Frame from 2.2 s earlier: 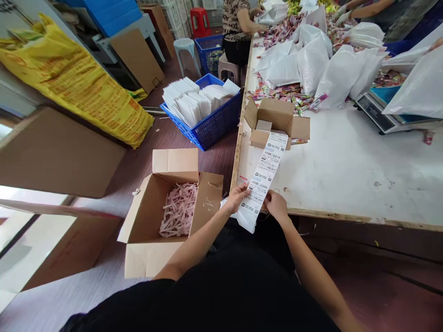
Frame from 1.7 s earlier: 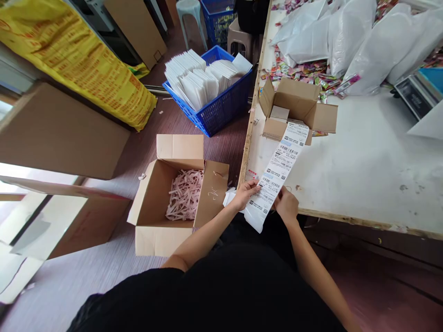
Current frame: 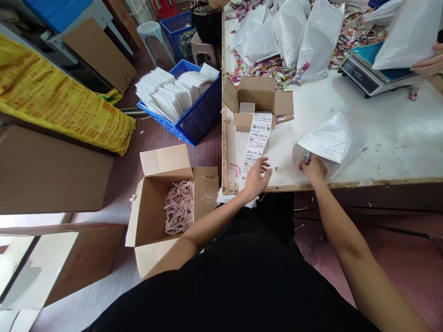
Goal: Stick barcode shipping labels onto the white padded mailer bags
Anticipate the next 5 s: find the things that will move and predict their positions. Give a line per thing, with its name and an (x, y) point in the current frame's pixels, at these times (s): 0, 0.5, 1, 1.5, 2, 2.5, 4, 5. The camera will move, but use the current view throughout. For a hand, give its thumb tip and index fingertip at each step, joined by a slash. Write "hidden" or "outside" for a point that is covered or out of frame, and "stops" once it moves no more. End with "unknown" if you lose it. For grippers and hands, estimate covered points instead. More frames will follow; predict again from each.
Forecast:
white padded mailer bag: (330, 145) (325, 165) (311, 174) (306, 172) (304, 175) (297, 172) (300, 180) (301, 174)
thin adhesive liner strip: hidden hidden hidden hidden hidden hidden (274, 221) (271, 211)
left hand: (273, 170)/(269, 159) (302, 181)/(301, 189) (286, 183)/(280, 192) (277, 187)/(273, 194) (275, 186)/(271, 196) (261, 182)/(257, 190) (308, 201)/(302, 169) (304, 150)/(296, 138)
right hand: (302, 163)/(311, 160) (317, 166)/(316, 165) (285, 193)/(286, 191) (301, 203)/(301, 204) (273, 196)/(273, 197) unknown

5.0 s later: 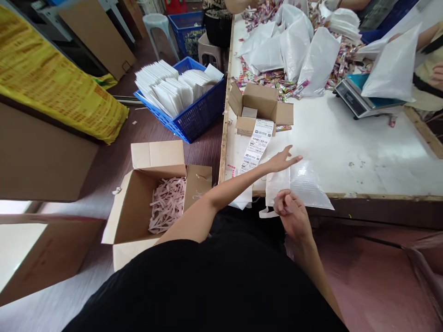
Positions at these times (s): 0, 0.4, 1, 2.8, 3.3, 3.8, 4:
white padded mailer bag: (393, 67) (393, 67) (393, 67) (393, 67) (393, 67) (376, 137) (358, 145)
thin adhesive liner strip: (268, 213) (220, 198) hidden hidden hidden hidden hidden
barcode shipping label: hidden hidden (244, 193) (297, 181) hidden hidden hidden
left hand: (301, 158)/(294, 147) (217, 195)/(220, 198) (248, 176)/(249, 177) (244, 176)/(244, 180) (245, 176)/(244, 180) (243, 178)/(242, 179) (243, 179)/(239, 174)
right hand: (286, 194)/(279, 197) (250, 185)/(251, 177) (245, 211)/(244, 211) (316, 183)/(322, 186) unknown

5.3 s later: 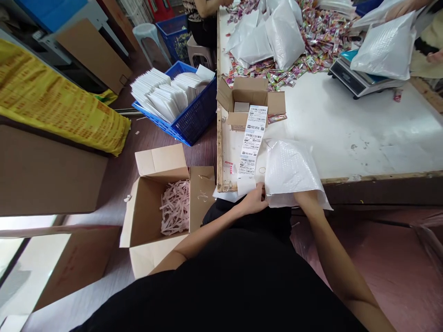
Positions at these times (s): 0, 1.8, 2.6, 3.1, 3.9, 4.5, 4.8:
white padded mailer bag: (293, 172) (299, 178) (285, 171) (302, 171) (288, 171) (290, 167) (288, 163)
thin adhesive liner strip: hidden (361, 229) (313, 208) (281, 205) hidden hidden hidden
left hand: (271, 204)/(270, 188) (267, 192)/(287, 178) (259, 184)/(254, 183) (278, 148)/(280, 151) unknown
right hand: (290, 182)/(290, 177) (344, 207)/(359, 187) (313, 188)/(314, 196) (305, 197)/(304, 202) (248, 175)/(249, 171) (271, 176)/(273, 166) (268, 170)/(273, 155)

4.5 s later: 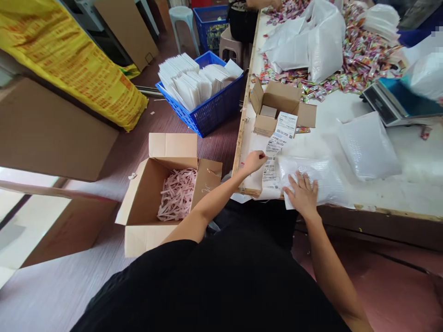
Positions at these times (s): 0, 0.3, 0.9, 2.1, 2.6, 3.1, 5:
strip of barcode shipping labels: (277, 150) (284, 156) (271, 152) (279, 159) (275, 159) (273, 161) (283, 153)
white padded mailer bag: (313, 181) (327, 180) (327, 180) (312, 177) hidden hidden hidden
white padded mailer bag: (368, 146) (368, 146) (368, 146) (368, 146) (368, 146) (361, 151) (327, 194)
barcode shipping label: hidden (283, 167) (281, 192) (299, 175) hidden hidden hidden
left hand: (269, 157)/(266, 161) (276, 168)/(268, 173) (265, 171)/(270, 171) (265, 191)/(266, 190) (266, 176)/(262, 173) (257, 177)/(253, 170) (296, 210)/(291, 210)
right hand: (287, 185)/(290, 176) (292, 180)/(300, 165) (307, 207)/(303, 211) (326, 183)/(341, 187) unknown

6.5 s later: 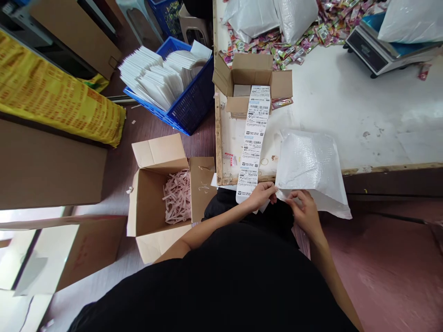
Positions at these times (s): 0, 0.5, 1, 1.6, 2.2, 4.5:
strip of barcode shipping labels: (253, 141) (253, 141) (253, 141) (253, 141) (251, 147) (242, 142)
white padded mailer bag: (311, 171) (310, 171) (307, 164) (310, 163) (299, 159) (297, 160)
thin adhesive liner strip: (282, 196) (361, 245) (324, 227) (283, 208) (220, 181) hidden
barcode shipping label: hidden hidden hidden hidden (246, 184) (297, 162)
left hand: (280, 187)/(274, 193) (267, 182)/(276, 171) (271, 166)/(267, 176) (275, 136)/(281, 139) (218, 183)/(221, 184) (244, 165)/(245, 166)
right hand: (290, 200)/(291, 205) (372, 214)/(378, 203) (338, 189)/(334, 196) (314, 189)/(309, 197) (247, 176)/(252, 168) (298, 145)/(303, 140)

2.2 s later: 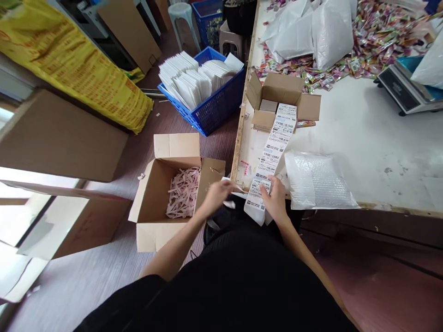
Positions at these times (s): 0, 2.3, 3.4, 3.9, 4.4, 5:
strip of barcode shipping labels: (271, 159) (262, 152) (267, 146) (266, 148) (267, 149) (271, 150)
white padded mailer bag: (429, 66) (429, 66) (429, 66) (406, 139) (352, 154) (359, 194)
barcode shipping label: (258, 194) (314, 183) hidden hidden hidden hidden
left hand: (232, 187)/(233, 188) (260, 175)/(260, 176) (258, 177)/(259, 175) (258, 177)/(259, 177) (255, 176)/(247, 164) (297, 199)/(299, 201)
right hand: (262, 186)/(267, 179) (318, 166)/(323, 162) unknown

